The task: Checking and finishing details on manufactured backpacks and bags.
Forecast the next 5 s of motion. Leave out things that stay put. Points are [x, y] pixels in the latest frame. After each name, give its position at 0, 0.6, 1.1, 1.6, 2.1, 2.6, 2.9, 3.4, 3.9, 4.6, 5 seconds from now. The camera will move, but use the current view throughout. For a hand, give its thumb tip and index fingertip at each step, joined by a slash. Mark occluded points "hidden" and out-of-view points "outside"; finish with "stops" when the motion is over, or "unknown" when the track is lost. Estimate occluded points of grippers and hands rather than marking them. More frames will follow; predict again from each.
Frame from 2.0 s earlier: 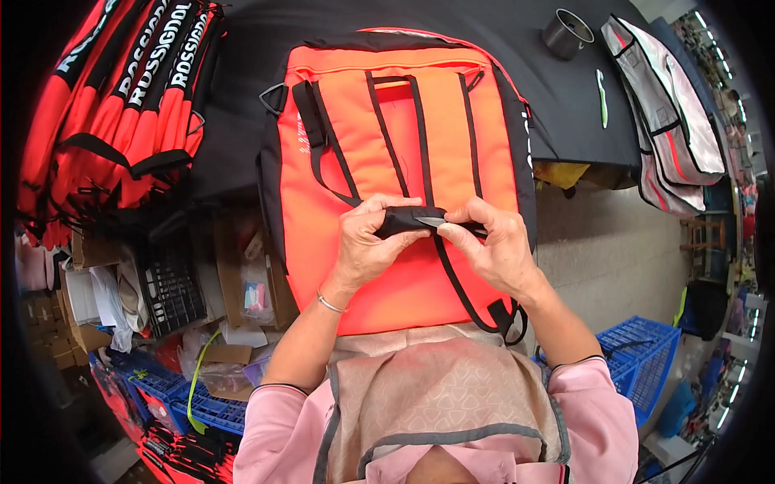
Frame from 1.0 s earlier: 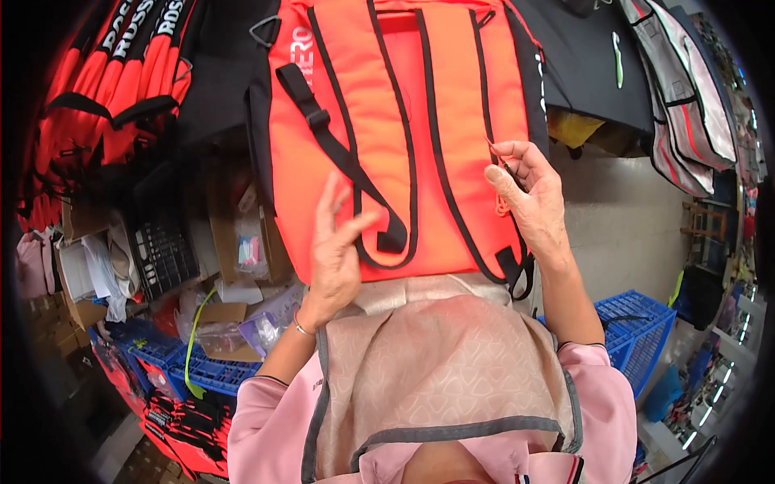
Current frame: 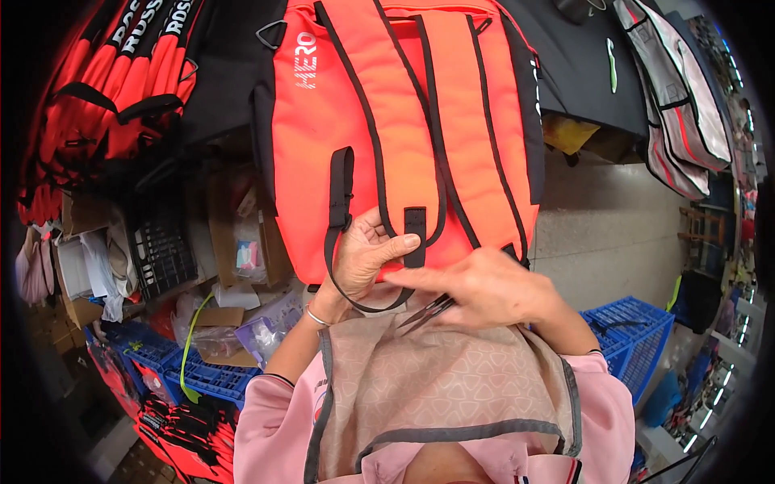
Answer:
thread snips with orange cord: [434, 309] [448, 179] [475, 221] [469, 219] [469, 219] [476, 209] [476, 213] stops
left hand: [415, 236]/[414, 207] [405, 227]/[415, 216] [402, 217]/[416, 207] [404, 216]/[417, 206] [404, 217]/[417, 206] [411, 223]/[423, 208] [414, 221]/[422, 205] [411, 217]/[424, 204] stops
right hand: [431, 314]/[395, 278] [427, 187]/[421, 161] [468, 232]/[484, 213] [464, 232]/[478, 213] [463, 230]/[477, 211] [457, 221]/[466, 207] [468, 222]/[488, 210] [467, 226]/[483, 213] [456, 226]/[472, 214] [467, 225]/[485, 216] [466, 223]/[482, 208]

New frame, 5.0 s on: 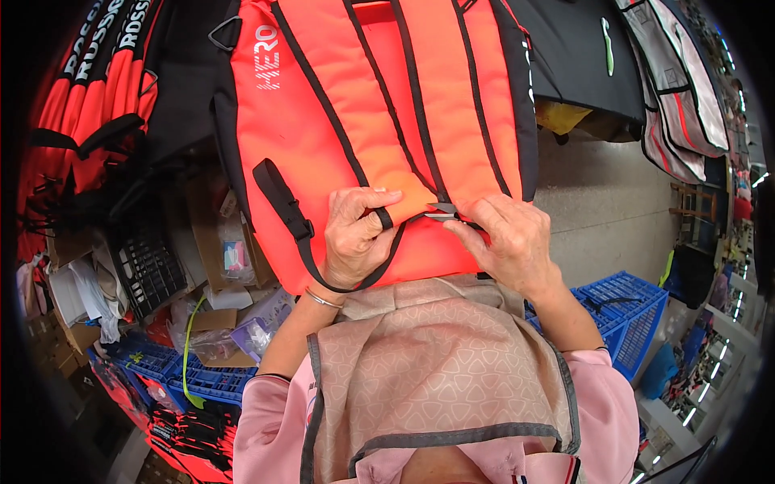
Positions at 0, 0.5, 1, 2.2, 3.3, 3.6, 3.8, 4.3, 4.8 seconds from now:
thread snips with orange cord: [458, 215] [456, 191] [455, 198] [442, 184] [481, 179] [407, 259] [426, 149] [427, 125] [453, 189]
left hand: [392, 218]/[404, 205] [408, 212]/[404, 189] [408, 207]/[405, 184] [408, 200]/[404, 179] [404, 193]/[402, 178] [385, 172]/[394, 176] [379, 172]/[384, 187] [391, 181]/[394, 184] [415, 212]/[413, 190]
right hand: [454, 225]/[470, 210] [443, 198]/[449, 188] [445, 206]/[461, 192] [443, 198]/[454, 186] [450, 199]/[455, 160] [425, 244]/[402, 238] [404, 153]/[412, 148] [406, 134]/[417, 143] [471, 194]/[444, 169]

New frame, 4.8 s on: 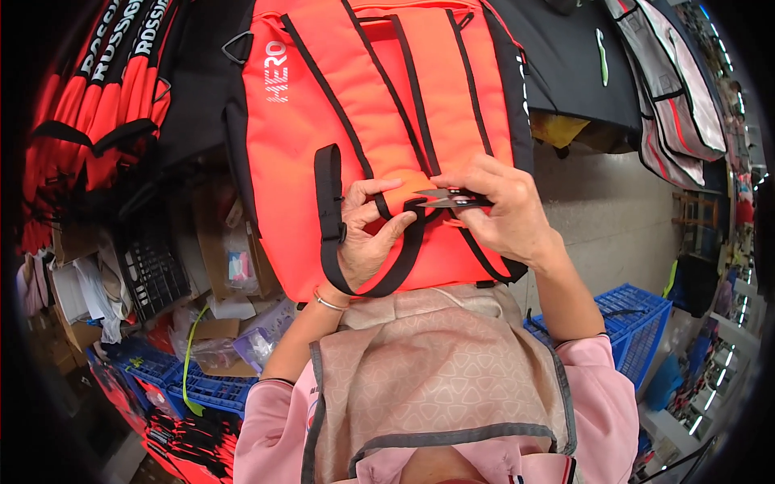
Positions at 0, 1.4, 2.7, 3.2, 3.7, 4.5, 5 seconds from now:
neon orange and black backpack: [383, 139] [383, 139] [385, 136] [385, 136] [385, 136] [365, 153] [357, 152]
thread snips with orange cord: [451, 198] [432, 224] [469, 204] [461, 201] [482, 192] [447, 183] [450, 181]
left hand: [415, 222]/[412, 201] [403, 222]/[407, 205] [409, 210]/[411, 194] [410, 209]/[417, 193] [409, 207]/[413, 193] [354, 299]/[340, 270] [273, 330]/[267, 287]
right hand: [468, 203]/[441, 179] [449, 217]/[434, 195] [461, 209]/[477, 200] [455, 208]/[471, 204] [462, 194]/[476, 193] [436, 184]/[440, 175] [436, 182]/[440, 175]

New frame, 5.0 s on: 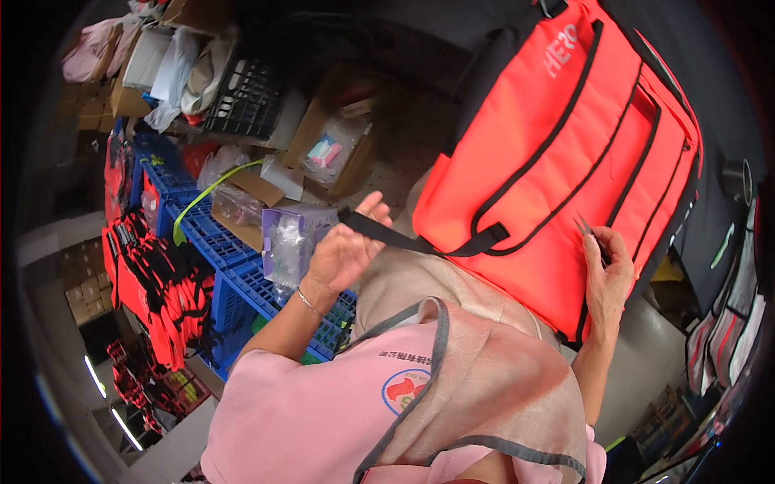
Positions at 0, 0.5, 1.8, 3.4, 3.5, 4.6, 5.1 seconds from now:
thread snips with orange cord: [596, 244] [596, 250] [677, 446] hidden hidden [659, 463] [744, 343]
left hand: [359, 237]/[376, 195] [363, 182]/[373, 163] unknown

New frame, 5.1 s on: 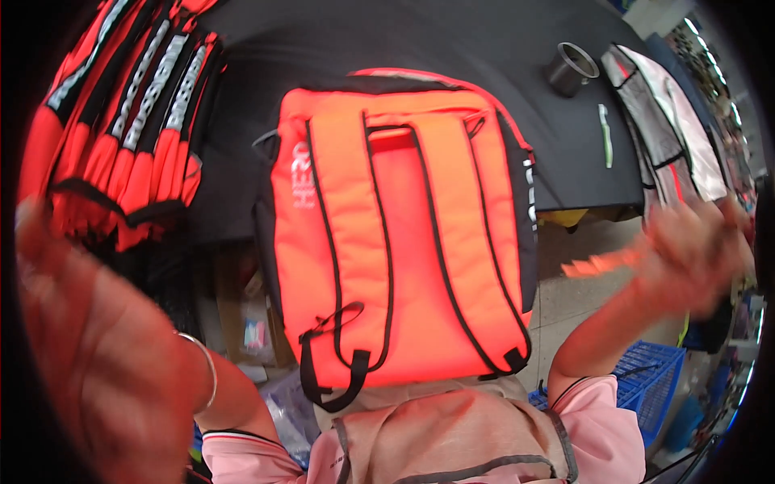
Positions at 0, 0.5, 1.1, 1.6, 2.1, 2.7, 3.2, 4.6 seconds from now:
thread snips with orange cord: [654, 252] [526, 117] stops
green and white toothbrush: [607, 136] [607, 136] [616, 120] [578, 74] [587, 76] [514, 74] [441, 109] [478, 113]
left hand: [109, 278]/[81, 225] [564, 335]/[586, 313] [675, 268]/[678, 228] [597, 259]/[602, 243] [458, 232]/[461, 178] [456, 180]/[432, 126] [467, 213]/[446, 155] [468, 217]/[447, 158]
right hand: [720, 234]/[706, 202] [547, 120]/[554, 108] [615, 135]/[617, 129] [591, 72]/[588, 69] [598, 78]/[599, 81] [535, 100]/[532, 92] [463, 124]/[467, 120] [504, 124]/[504, 118]

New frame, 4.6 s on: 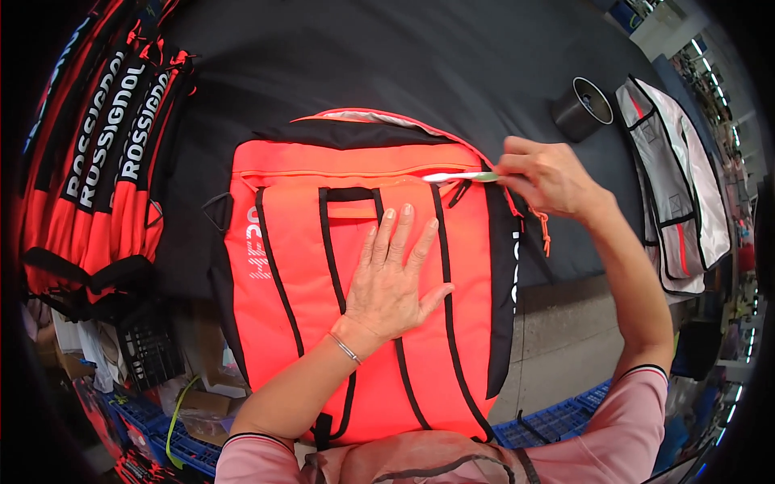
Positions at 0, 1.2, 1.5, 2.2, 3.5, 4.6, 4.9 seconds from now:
neon orange and black backpack: [366, 286] [355, 288] [352, 287] [353, 287] [350, 290] [367, 298] [369, 297]
green and white toothbrush: [472, 177] [367, 181] [292, 189] [298, 190] [271, 193] [505, 181] [609, 187]
left hand: [447, 289]/[430, 220] [319, 265]/[303, 215] [322, 262]/[306, 215] [324, 264]/[306, 216] [323, 264]/[303, 215] [306, 261]/[293, 216] [306, 257]/[293, 214]
right hand: [505, 180]/[506, 172] [415, 181]/[418, 174] [340, 187]/[347, 178] [355, 185]/[367, 179] [324, 188]/[334, 177] [529, 191]/[531, 185] [610, 206]/[613, 202]

